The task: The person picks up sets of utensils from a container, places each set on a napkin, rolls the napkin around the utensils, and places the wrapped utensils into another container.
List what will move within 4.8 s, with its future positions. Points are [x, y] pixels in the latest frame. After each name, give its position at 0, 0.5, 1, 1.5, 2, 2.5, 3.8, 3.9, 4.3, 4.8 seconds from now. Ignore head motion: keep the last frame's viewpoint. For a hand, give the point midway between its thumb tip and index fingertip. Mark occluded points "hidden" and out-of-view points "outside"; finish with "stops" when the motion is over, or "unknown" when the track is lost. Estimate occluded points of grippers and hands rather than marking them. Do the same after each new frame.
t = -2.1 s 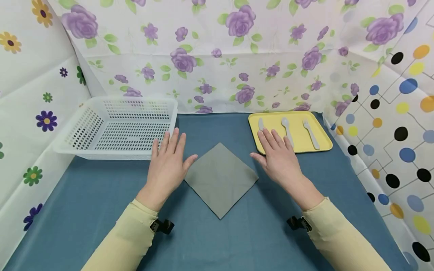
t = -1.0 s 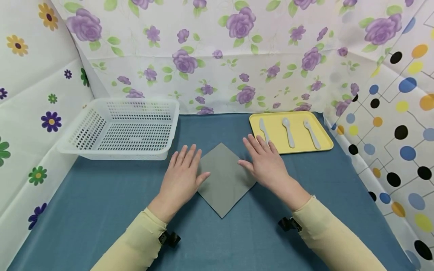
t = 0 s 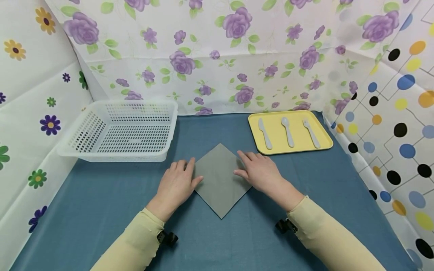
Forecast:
gray square napkin: [221, 180] [221, 180] [224, 179] [230, 177] stops
left hand: [196, 168] [195, 172] [197, 174] [203, 175] [207, 173] [215, 176] [218, 180] stops
right hand: [234, 162] [241, 166] [245, 165] [250, 163] [250, 164] [238, 170] [236, 177] [236, 177] [237, 170] [243, 160]

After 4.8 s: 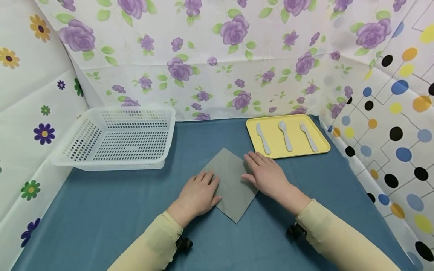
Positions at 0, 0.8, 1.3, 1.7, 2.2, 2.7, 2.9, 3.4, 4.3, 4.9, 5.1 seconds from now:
white plastic knife: [263, 139] [263, 139] [263, 139] [263, 139] [263, 139] [263, 139] [263, 139] [263, 139] [254, 131] stops
right hand: [242, 165] [248, 149] [250, 142] [253, 139] [258, 136] [260, 141] stops

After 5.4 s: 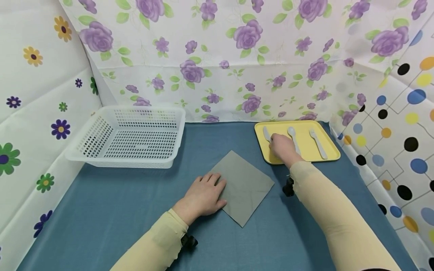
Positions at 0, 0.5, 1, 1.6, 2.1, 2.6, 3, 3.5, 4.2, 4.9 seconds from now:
white plastic knife: [269, 138] [268, 139] [264, 140] [257, 143] [251, 147] [245, 155] [241, 160] [237, 166] [233, 169] [231, 171]
right hand: [267, 143] [265, 140] [261, 139] [252, 141] [246, 146] [241, 151] [236, 157] [232, 161] [228, 161] [226, 164]

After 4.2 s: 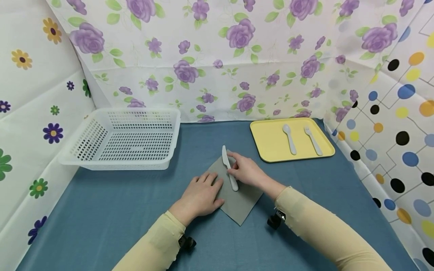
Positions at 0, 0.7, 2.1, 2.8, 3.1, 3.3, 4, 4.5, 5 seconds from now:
right hand: [225, 160] [223, 164] [226, 174] [224, 174] [224, 174] [224, 174] [226, 172] [230, 167] [234, 160]

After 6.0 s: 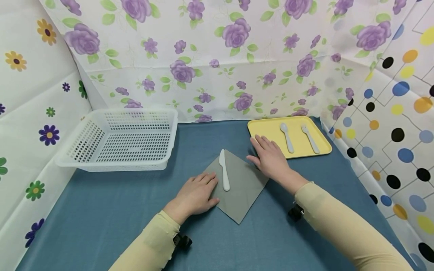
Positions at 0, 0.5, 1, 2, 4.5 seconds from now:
right hand: [247, 148] [251, 145] [256, 142] unknown

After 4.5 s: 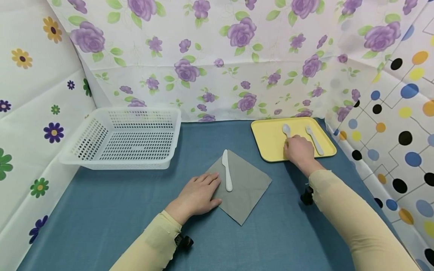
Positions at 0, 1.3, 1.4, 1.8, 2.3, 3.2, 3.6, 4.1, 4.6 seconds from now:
white plastic spoon: [288, 133] [284, 133] [285, 133] [284, 133] [284, 133] [283, 135] [284, 135] [282, 136] [279, 137]
right hand: [282, 147] [282, 140] [281, 140] [281, 140] [280, 140] [277, 141] [277, 141] [275, 141] [272, 142]

